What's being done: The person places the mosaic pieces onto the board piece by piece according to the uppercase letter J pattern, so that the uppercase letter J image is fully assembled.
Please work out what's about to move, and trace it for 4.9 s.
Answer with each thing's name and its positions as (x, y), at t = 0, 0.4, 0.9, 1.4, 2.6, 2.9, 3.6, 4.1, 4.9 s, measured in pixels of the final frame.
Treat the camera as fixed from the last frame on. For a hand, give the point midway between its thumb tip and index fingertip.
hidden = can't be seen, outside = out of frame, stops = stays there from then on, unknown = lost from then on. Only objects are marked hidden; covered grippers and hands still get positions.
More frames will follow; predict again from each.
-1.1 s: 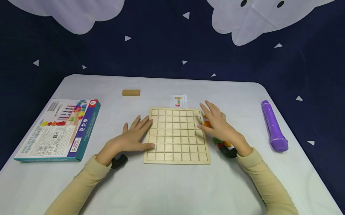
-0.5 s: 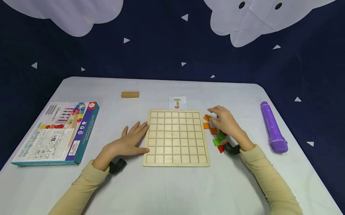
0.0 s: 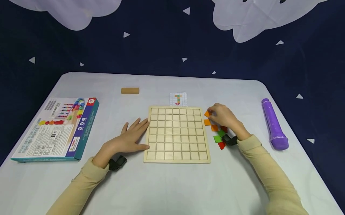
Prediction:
orange square tile: (207, 114) (207, 114) (209, 114) (203, 111) (179, 114) (174, 116) (169, 117) stops
right hand: (209, 115) (210, 115) (211, 115) (204, 112) (180, 117) (176, 119) (170, 118) (171, 118) (194, 117)

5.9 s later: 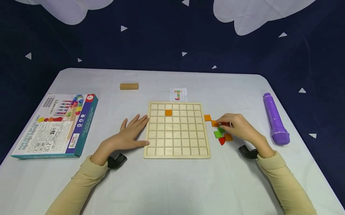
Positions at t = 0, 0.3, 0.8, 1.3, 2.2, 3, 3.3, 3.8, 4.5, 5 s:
green square tile: (221, 130) (222, 128) (222, 128) (222, 127) (206, 117) (188, 113) (183, 113) (178, 113) stops
right hand: (219, 126) (222, 127) (223, 129) (223, 128) (207, 118) (188, 115) (182, 115) (178, 115) (175, 114) (178, 111)

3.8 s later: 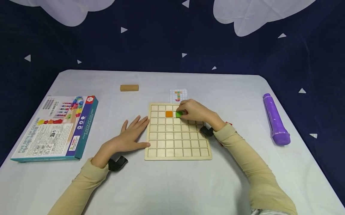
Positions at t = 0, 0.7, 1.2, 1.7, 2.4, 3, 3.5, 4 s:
right hand: (179, 116) (176, 115) (178, 112) (188, 112) (204, 115) (208, 118) stops

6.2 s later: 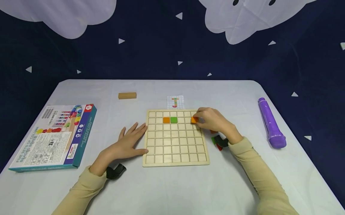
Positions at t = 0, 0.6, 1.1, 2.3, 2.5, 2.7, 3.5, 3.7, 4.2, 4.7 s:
orange square tile: (195, 120) (188, 120) (184, 120) stops
right hand: (196, 121) (190, 122) (186, 121) (184, 121) (184, 120) (187, 120) (202, 119) (205, 120) (214, 124) (217, 127)

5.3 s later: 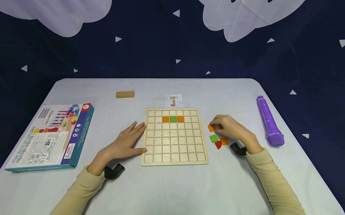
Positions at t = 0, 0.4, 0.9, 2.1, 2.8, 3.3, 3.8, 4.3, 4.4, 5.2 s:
orange square tile: (212, 128) (210, 127) (208, 125) (195, 122) (187, 124) (180, 124) (177, 125) (175, 125) stops
right hand: (213, 128) (212, 129) (210, 127) (196, 124) (188, 125) (182, 126) (178, 127) (175, 127) (175, 127) (179, 127)

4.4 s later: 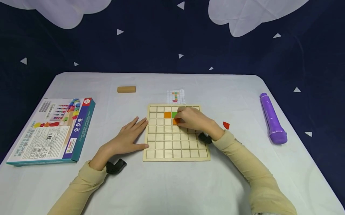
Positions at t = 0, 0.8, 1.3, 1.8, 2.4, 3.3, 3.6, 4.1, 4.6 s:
green square tile: (216, 136) (216, 136) (216, 136) (216, 136) (216, 136) (215, 135) (215, 133) (211, 130) (204, 128)
right hand: (177, 123) (181, 124) (193, 123) (205, 126) (215, 132) (218, 134) (217, 134) (213, 131) (205, 129)

